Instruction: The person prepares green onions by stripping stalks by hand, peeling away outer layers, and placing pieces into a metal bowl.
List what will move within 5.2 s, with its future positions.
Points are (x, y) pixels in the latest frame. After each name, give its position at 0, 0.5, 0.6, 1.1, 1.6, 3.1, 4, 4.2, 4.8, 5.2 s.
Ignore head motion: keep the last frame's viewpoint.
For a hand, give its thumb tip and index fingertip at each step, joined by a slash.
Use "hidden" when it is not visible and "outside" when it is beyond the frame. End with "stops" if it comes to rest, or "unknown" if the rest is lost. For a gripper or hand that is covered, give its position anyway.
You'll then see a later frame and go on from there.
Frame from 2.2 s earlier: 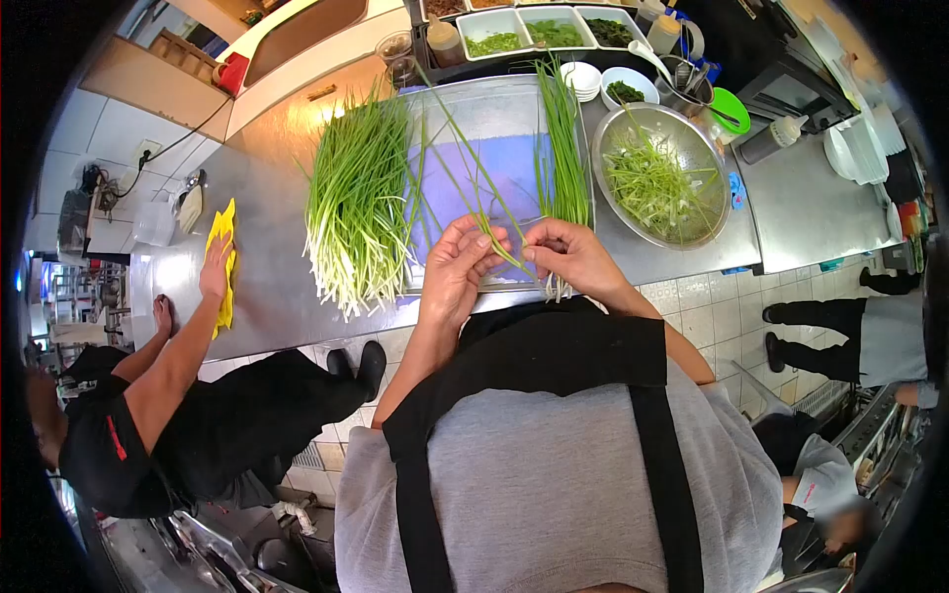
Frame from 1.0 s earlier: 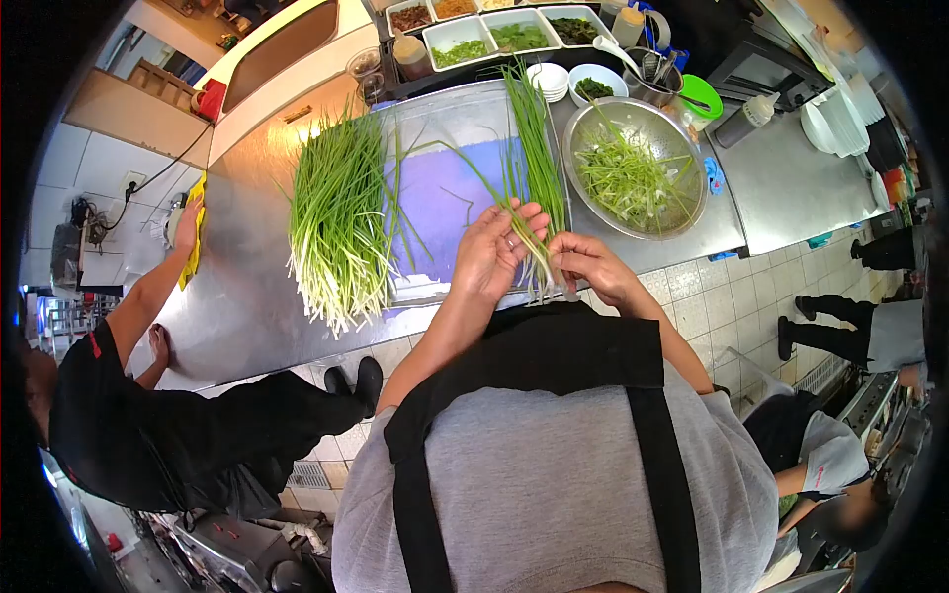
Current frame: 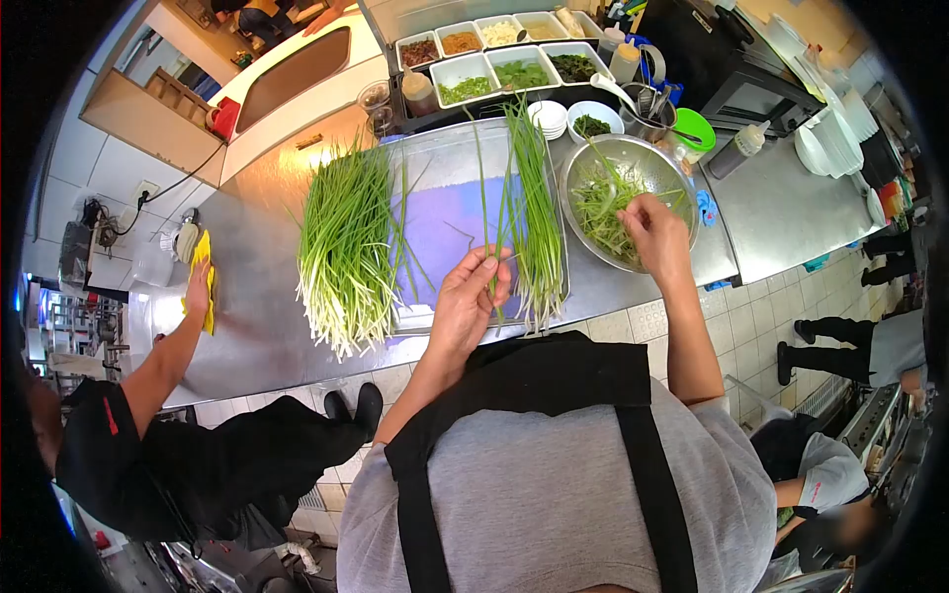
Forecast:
green onion stalk: (494, 258) (511, 272) (512, 274) (511, 280) (495, 275) (488, 313) hidden hidden hidden hidden
left hand: (492, 261)/(506, 253) (505, 293)/(517, 296) (502, 296)/(514, 298) (497, 302)/(507, 306) (482, 289)/(493, 295) (473, 327)/(484, 333) (331, 251)/(320, 241) (453, 268)/(449, 257) (485, 277)/(495, 270) (513, 260)/(512, 263)
right hand: (629, 214)/(630, 208) (559, 256)/(549, 245) (562, 256)/(551, 249) (561, 265)/(548, 259) (628, 231)/(620, 216) (621, 181)/(611, 168) (623, 192)/(618, 183) (565, 221)/(563, 219) (519, 273)/(529, 260) (523, 267)/(530, 259)

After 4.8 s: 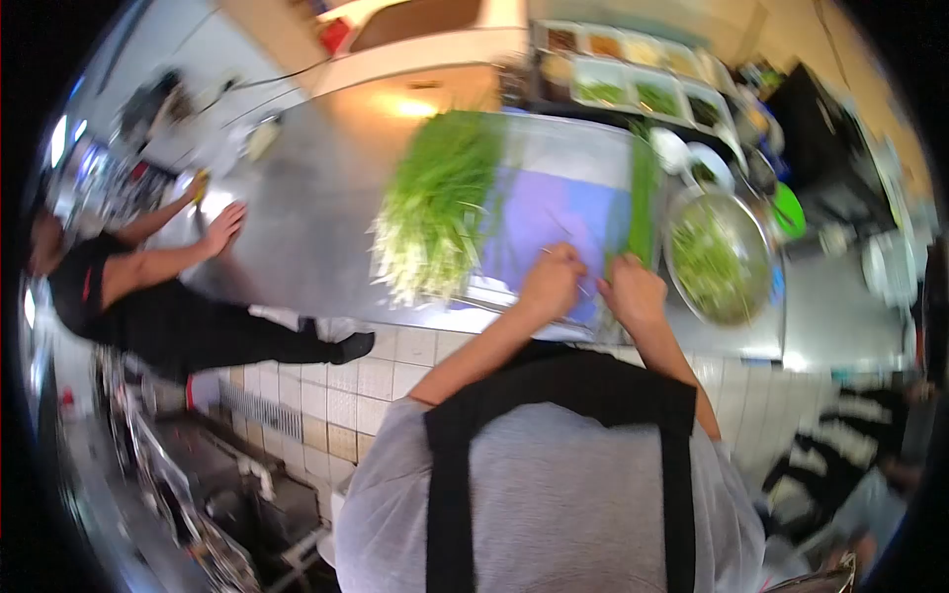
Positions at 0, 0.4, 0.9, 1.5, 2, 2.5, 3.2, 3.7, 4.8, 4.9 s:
green onion stalk: hidden (602, 269) (583, 247) (583, 251) (589, 249) (590, 250) (566, 235) (595, 253) (600, 263) (607, 267)
left hand: (571, 277)/(582, 273) (601, 270)/(597, 272) (581, 254)/(583, 249) (581, 250)/(583, 246) (589, 255)/(591, 247) (588, 251)/(591, 243) (567, 239)/(568, 229) (594, 257)/(601, 247) (591, 280)/(591, 278) (594, 282)/(593, 282)
right hand: (604, 285)/(617, 276) (611, 280)/(619, 275) (594, 291)/(596, 287) (599, 287)/(590, 297) (600, 279)/(593, 287) (613, 275)/(607, 278) (640, 274)/(635, 275) (630, 291)/(630, 296) (687, 260)/(692, 246) (662, 258)/(667, 242)

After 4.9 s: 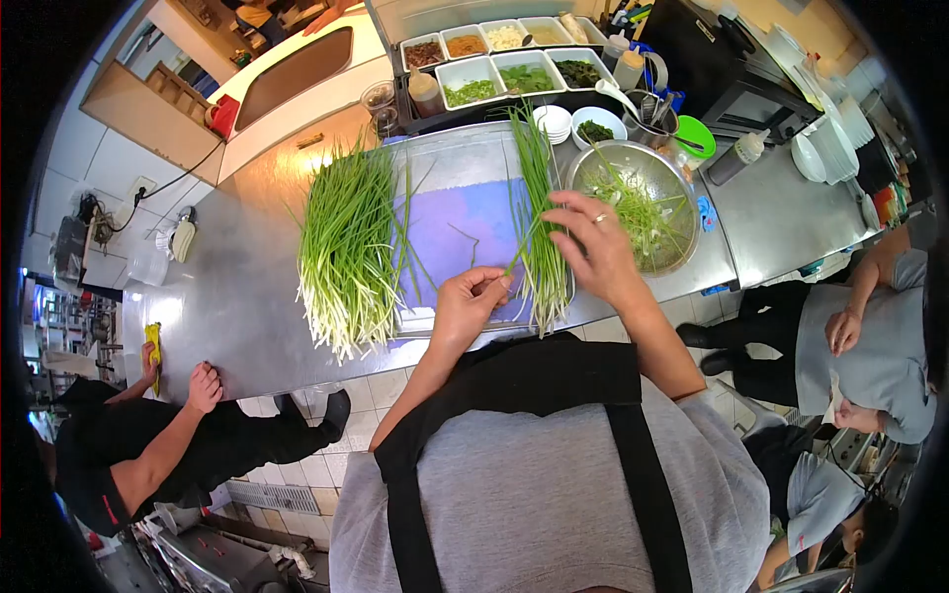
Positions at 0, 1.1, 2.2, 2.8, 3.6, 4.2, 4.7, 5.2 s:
green onion stalk: hidden hidden hidden (510, 254) (522, 246) (470, 236) (519, 242) (515, 235)
left hand: (506, 280)/(507, 279) (480, 283)/(481, 283) (433, 259)/(433, 252) (498, 256)/(509, 251) (518, 249)/(518, 242) (455, 234)/(457, 231) (514, 240)/(520, 235) (518, 241)/(520, 233)
right hand: (559, 234)/(557, 217) (582, 202)/(576, 191) (529, 280)/(539, 275) (529, 279)/(531, 279) (529, 264)/(528, 265) (588, 240)/(584, 240) (558, 272)/(560, 274) (550, 274)/(549, 277)

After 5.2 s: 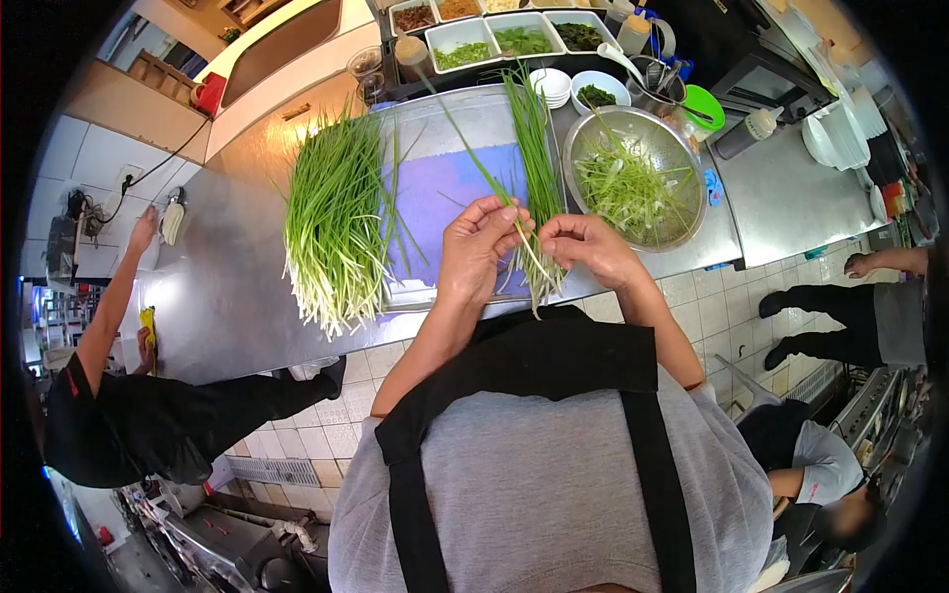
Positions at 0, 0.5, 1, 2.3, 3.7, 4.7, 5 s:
green onion stalk: (507, 205) (506, 225) (499, 255) hidden hidden hidden hidden
thin green onion piece: hidden hidden hidden hidden hidden (482, 292) (473, 273)
left hand: (510, 211)/(513, 203) (505, 235)/(509, 229) (485, 278)/(487, 269) (441, 257)/(444, 248) (492, 237)/(502, 243) (482, 277)/(478, 272) (449, 284)/(447, 280)
right hand: (545, 247)/(544, 250) (618, 188)/(620, 179) (635, 164)/(633, 148) (504, 282)/(523, 289) (567, 202)/(571, 203) (529, 262)/(526, 252) (520, 265)/(513, 251)

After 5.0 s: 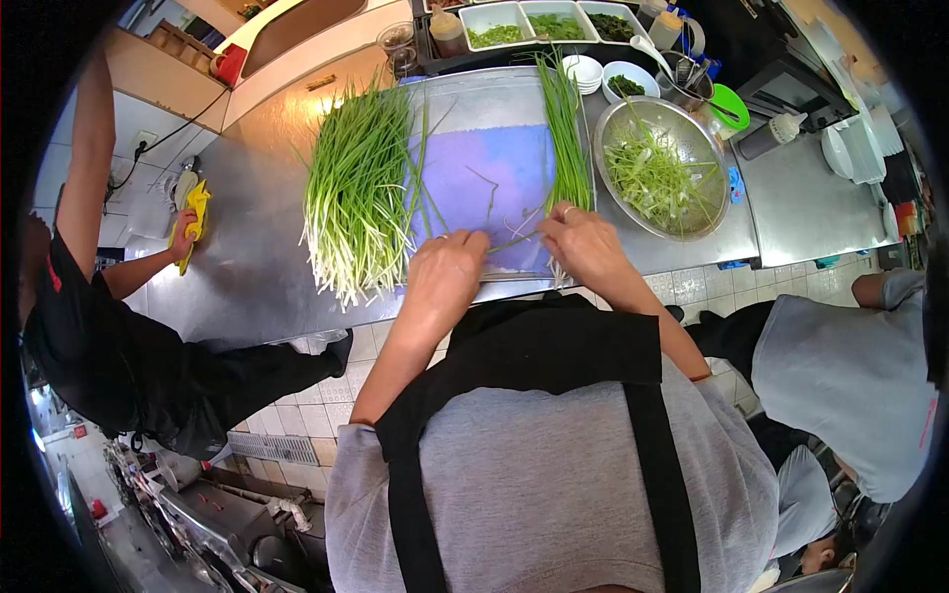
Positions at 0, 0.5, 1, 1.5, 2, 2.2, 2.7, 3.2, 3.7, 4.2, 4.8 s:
thin green onion piece: (501, 246) (457, 210) (480, 194) (440, 172) hidden hidden hidden hidden hidden hidden hidden
green onion stalk with several leaves: hidden hidden hidden hidden hidden hidden hidden hidden hidden (547, 211) (488, 185)
left hand: (477, 255)/(475, 251) (443, 212)/(449, 204) (477, 208)/(484, 196) (442, 190)/(456, 182) (329, 187)/(329, 176) (444, 201)/(448, 202) (530, 233)/(523, 229) (403, 255)/(401, 250) (397, 195)/(386, 184) (551, 199)/(546, 209) (484, 193)/(494, 188)
right hand: (548, 242)/(542, 228) (506, 238)/(494, 233) (506, 228)/(495, 236) (563, 198)/(552, 201) (617, 181)/(618, 178) (553, 212)/(553, 203) (562, 208)/(566, 202) (567, 205)/(568, 202) (544, 238)/(560, 230) (555, 243)/(563, 246) (542, 225)/(542, 215)

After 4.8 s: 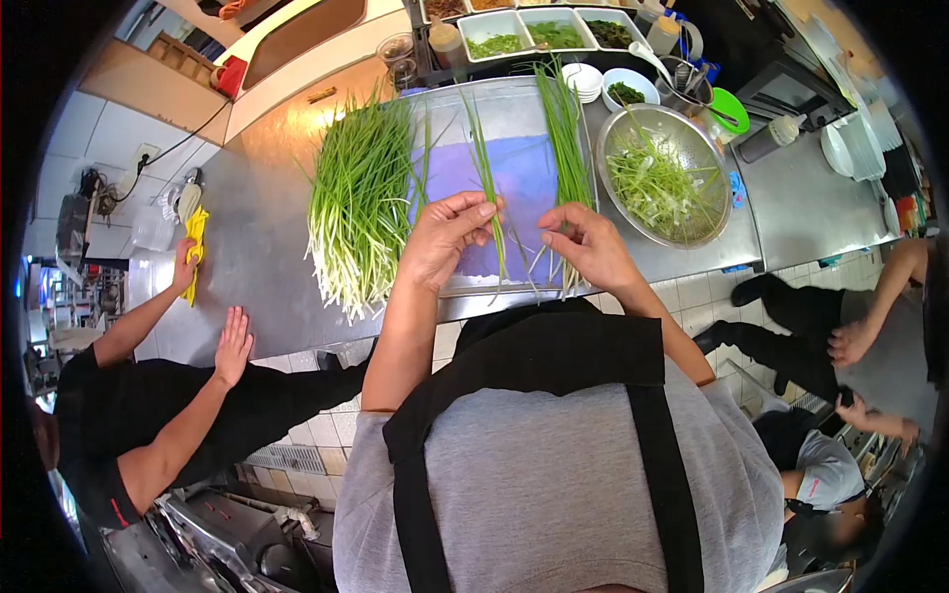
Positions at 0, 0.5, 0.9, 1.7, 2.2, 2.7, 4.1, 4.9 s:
green onion stalk with several leaves: (491, 200) (489, 182) (475, 171) (495, 169) (490, 168) (529, 199) (561, 243) (580, 258)
left hand: (488, 208)/(497, 203) (496, 189)/(492, 190) (477, 170)/(476, 174) (491, 171)/(497, 161) (485, 173)/(491, 164) (525, 202)/(533, 198) (554, 244)/(560, 242) (569, 245)/(576, 259)
right hand: (546, 238)/(545, 227) (525, 233)/(513, 213) (552, 224)/(551, 217) (564, 226)/(561, 224) (676, 197)/(676, 188) (687, 196)/(688, 180) (716, 147)/(706, 145) (610, 210)/(603, 204)

